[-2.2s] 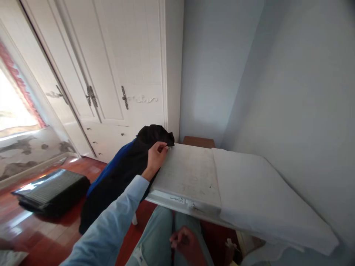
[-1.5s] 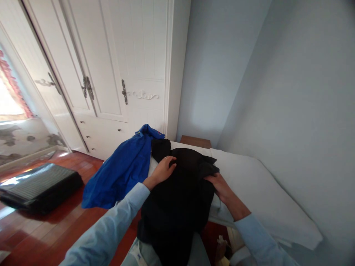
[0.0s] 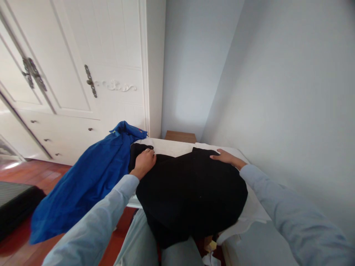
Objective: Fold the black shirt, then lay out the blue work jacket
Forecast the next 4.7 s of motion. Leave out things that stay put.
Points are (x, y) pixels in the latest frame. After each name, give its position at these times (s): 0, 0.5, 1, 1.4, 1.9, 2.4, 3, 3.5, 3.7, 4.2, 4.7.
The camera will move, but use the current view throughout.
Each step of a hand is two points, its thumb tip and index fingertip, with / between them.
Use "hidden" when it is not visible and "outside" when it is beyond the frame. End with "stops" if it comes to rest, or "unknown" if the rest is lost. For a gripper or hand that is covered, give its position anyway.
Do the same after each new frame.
left hand: (156, 154)/(154, 156) (169, 151)/(169, 152) (166, 152)/(165, 148) (163, 154)/(161, 154) (142, 154)/(142, 151) (117, 131)/(117, 129) (151, 154)/(154, 149) (170, 163)/(168, 156) stops
right hand: (211, 157)/(214, 150) (217, 152)/(216, 152) (217, 154)/(213, 151) (207, 152)/(202, 148) (231, 169)/(230, 167) (227, 169)/(228, 170) (230, 171)/(224, 168) (224, 174)/(222, 172) (224, 173)/(221, 170) (239, 160)/(245, 163) (255, 178)/(245, 173)

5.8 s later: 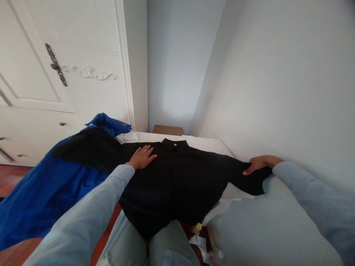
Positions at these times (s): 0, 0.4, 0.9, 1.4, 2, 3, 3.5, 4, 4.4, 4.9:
black button-up shirt: (171, 182) (171, 182) (169, 182) (168, 182) (168, 182) (167, 178) (164, 178) (164, 176) (168, 179) (168, 180)
left hand: (156, 156)/(153, 148) (155, 156)/(153, 148) (155, 156)/(154, 149) (151, 153)/(148, 148) (156, 148)/(154, 143) (146, 140)/(147, 139) (117, 134)/(118, 133) (145, 140)/(144, 136) (164, 151)/(162, 146) (164, 151)/(162, 145)
right hand: (245, 170)/(246, 165) (213, 154)/(213, 150) (183, 145)/(185, 144) (183, 139)/(182, 137) (168, 146)/(170, 141) (169, 142)/(172, 138) (169, 143)/(171, 139) (169, 142)/(171, 138) (196, 140)/(196, 138) (220, 159)/(223, 157)

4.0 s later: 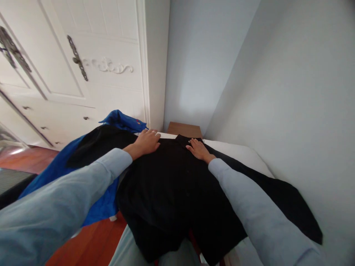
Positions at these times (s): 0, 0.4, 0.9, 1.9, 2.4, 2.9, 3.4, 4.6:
black button-up shirt: (180, 191) (184, 192) (183, 192) (181, 192) (181, 193) (181, 194) (182, 194) (185, 197)
left hand: (160, 144)/(159, 138) (181, 158)/(178, 150) stops
right hand: (186, 146)/(189, 141) (221, 147)/(220, 144) (254, 177)/(259, 176) (258, 158)/(263, 166) (268, 179)/(277, 178) (273, 164)/(281, 165) (285, 181)/(284, 179) (225, 150)/(227, 148)

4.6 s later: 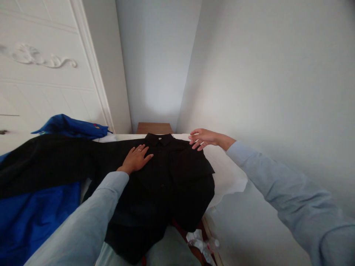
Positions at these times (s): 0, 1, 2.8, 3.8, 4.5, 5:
left hand: (152, 155)/(148, 147) (152, 155)/(148, 148) (55, 149)/(34, 148) (122, 147)/(121, 147) (94, 183)/(105, 174) (121, 187)/(120, 174)
right hand: (188, 139)/(190, 137) (183, 159)/(180, 150) (162, 164)/(159, 156) unknown

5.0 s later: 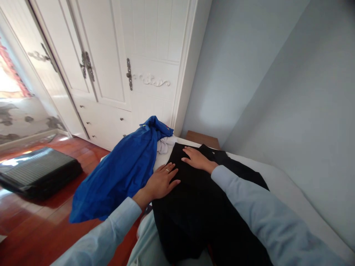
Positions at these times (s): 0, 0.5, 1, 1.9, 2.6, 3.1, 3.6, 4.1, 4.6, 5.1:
black button-up shirt: (204, 203) (204, 203) (204, 203) (204, 203) (204, 203) (206, 207) (209, 211) (204, 205) (206, 206) (207, 208)
left hand: (179, 181)/(178, 170) (178, 189)/(177, 172) (180, 179)/(173, 176) (209, 184)/(206, 173) (157, 229)/(151, 221) unknown
right hand: (181, 159)/(181, 150) (171, 155)/(172, 149) (174, 157)/(174, 147) (218, 176)/(217, 168) outside/(200, 259) outside/(257, 265) outside outside outside outside

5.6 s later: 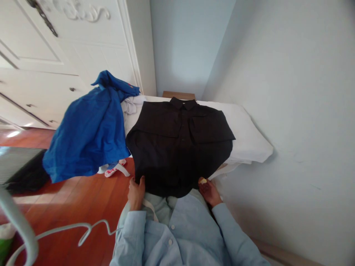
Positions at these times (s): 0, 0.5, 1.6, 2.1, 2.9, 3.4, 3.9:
black button-up shirt: (179, 146) (179, 146) (178, 149) (178, 150) (178, 159) (177, 165) (189, 139)
left hand: (142, 177)/(136, 177) (137, 176)/(133, 174) (140, 176)/(136, 174) (134, 179)/(131, 177) (114, 182)/(110, 177) unknown

